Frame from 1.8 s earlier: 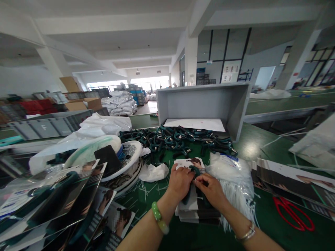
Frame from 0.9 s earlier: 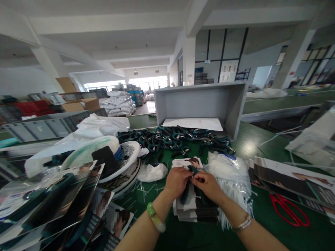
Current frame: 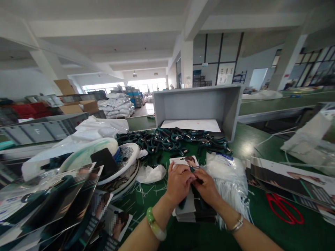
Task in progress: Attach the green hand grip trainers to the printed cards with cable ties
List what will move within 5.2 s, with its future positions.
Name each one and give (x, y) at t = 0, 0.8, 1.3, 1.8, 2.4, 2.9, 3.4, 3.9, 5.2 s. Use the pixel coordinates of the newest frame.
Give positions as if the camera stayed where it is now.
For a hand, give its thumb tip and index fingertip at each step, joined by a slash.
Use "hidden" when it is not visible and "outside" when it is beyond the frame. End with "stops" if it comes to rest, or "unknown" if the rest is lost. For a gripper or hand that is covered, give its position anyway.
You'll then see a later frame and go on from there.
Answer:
green hand grip trainer: (192, 174) (187, 181) (191, 183) (187, 184) (185, 185) (185, 184) (185, 183) (184, 183) (191, 182)
white cable tie: (193, 175) (190, 180) (192, 186) hidden hidden hidden hidden hidden hidden
white cable tie: hidden hidden hidden (178, 198) (183, 194) (184, 192) (185, 195) (184, 195) (194, 196)
left hand: (192, 176)/(195, 178) (189, 181)/(186, 179) (191, 182)/(190, 180) (174, 196)/(173, 195) (174, 198)/(181, 193) (173, 197)/(180, 193) (179, 197)/(183, 193) (182, 198)/(186, 197) (184, 194)/(181, 191)
right hand: (193, 179)/(189, 179) (193, 191)/(192, 194) (193, 195)/(194, 202) (192, 200)/(193, 203) (187, 195)/(186, 196) (187, 195)/(186, 197) (186, 196)/(186, 201) (187, 196)/(185, 199) (196, 200)/(195, 205)

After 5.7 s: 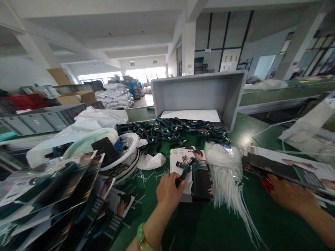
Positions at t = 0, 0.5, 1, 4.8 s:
green hand grip trainer: (189, 168) (191, 168) (190, 165) (51, 173)
printed card: (190, 173) (191, 173) (190, 173) (59, 177)
red scissors: (267, 184) (227, 184) (206, 172) (263, 186)
left hand: (183, 182)/(179, 179) (190, 173)/(190, 175) (189, 172)/(190, 176) (174, 166)/(171, 164)
right hand: (268, 180)/(265, 177) (235, 189)/(223, 175) (213, 174)/(202, 167) (227, 171)/(218, 171)

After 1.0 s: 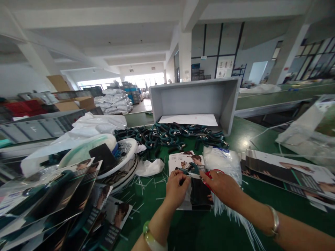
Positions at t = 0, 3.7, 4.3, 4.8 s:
green hand grip trainer: (189, 171) (47, 183) stops
printed card: (189, 179) (55, 186) stops
red scissors: (205, 178) (262, 190) stops
printed card: hidden (184, 170) (190, 178) (186, 186)
white cable tie: hidden hidden (221, 169) (197, 185)
left hand: (188, 178)/(189, 182) (173, 172)/(169, 170) (180, 179)/(177, 173) (182, 191)/(176, 178)
right hand: (212, 179)/(201, 173) (225, 176)/(217, 176) (222, 161)/(219, 166) (199, 175)/(198, 179)

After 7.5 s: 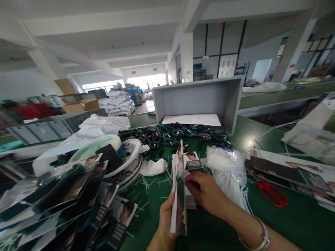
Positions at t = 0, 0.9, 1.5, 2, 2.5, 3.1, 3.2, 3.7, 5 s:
printed card: (180, 190) (190, 187) (192, 191) (183, 178) (189, 181) (184, 179) (185, 178) (185, 177) (189, 185)
white cable tie: hidden hidden hidden hidden (224, 170) (189, 195) (190, 196) (190, 192) (200, 193)
left hand: (177, 193)/(182, 188) (181, 193)/(180, 179) (186, 194)/(178, 178) (177, 182)/(170, 171) (177, 187)/(174, 174) (175, 190)/(174, 176) (175, 188)/(173, 174) (177, 189)/(173, 172) (182, 193)/(180, 191)

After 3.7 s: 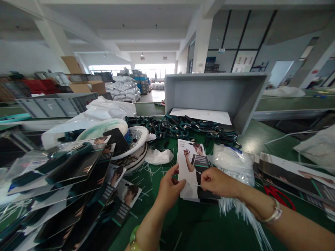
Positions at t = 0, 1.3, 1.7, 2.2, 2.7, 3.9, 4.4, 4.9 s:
printed card: (195, 171) (198, 179) (200, 178) (199, 179) (194, 177) (204, 163) (198, 164) (188, 168)
white cable tie: (199, 185) (210, 189) (211, 189) (208, 186) (203, 192) hidden hidden (194, 186)
left hand: (185, 181)/(181, 164) (190, 186)/(187, 184) (189, 185)/(187, 184) (192, 195)/(190, 195) (186, 186)/(186, 188) (217, 167)/(212, 177) (205, 162)/(202, 170) (189, 177)/(183, 166)
right hand: (203, 186)/(205, 191) (212, 184)/(213, 188) (222, 191)/(216, 189) (212, 180)/(216, 190) (205, 195)/(202, 191) (222, 176)/(220, 183) (215, 186)/(211, 182) (204, 194)/(199, 182)

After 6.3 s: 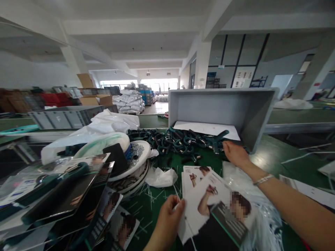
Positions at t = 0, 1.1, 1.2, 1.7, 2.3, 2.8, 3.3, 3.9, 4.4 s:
printed card: (215, 216) (207, 216) (210, 217) (209, 213) (209, 219) (210, 223) (212, 227) (209, 228) (209, 228)
green hand grip trainer: (219, 142) (201, 196) (200, 195) (198, 192) (200, 199) (200, 204) (202, 211) (201, 214) (201, 214)
white cable tie: hidden (193, 192) (193, 192) (202, 186) (202, 187) (203, 190) (204, 195) (203, 200) (202, 202)
white cable tie: (193, 241) (196, 232) (193, 226) hidden hidden hidden hidden hidden hidden
left hand: (185, 201)/(180, 209) (191, 213)/(187, 214) (183, 201)/(179, 201) (195, 176)/(194, 176) (197, 185)/(200, 184) (201, 193)/(202, 192) (202, 195)/(203, 194) (199, 201)/(204, 202) (198, 201)/(205, 202)
right hand: (224, 146)/(223, 146) (221, 217)/(215, 202) (225, 212)/(218, 198) (211, 204)/(206, 204) (204, 201)/(201, 202) (207, 203)/(205, 206) (209, 203)/(207, 206) (205, 205)/(205, 209) (205, 208)/(206, 213)

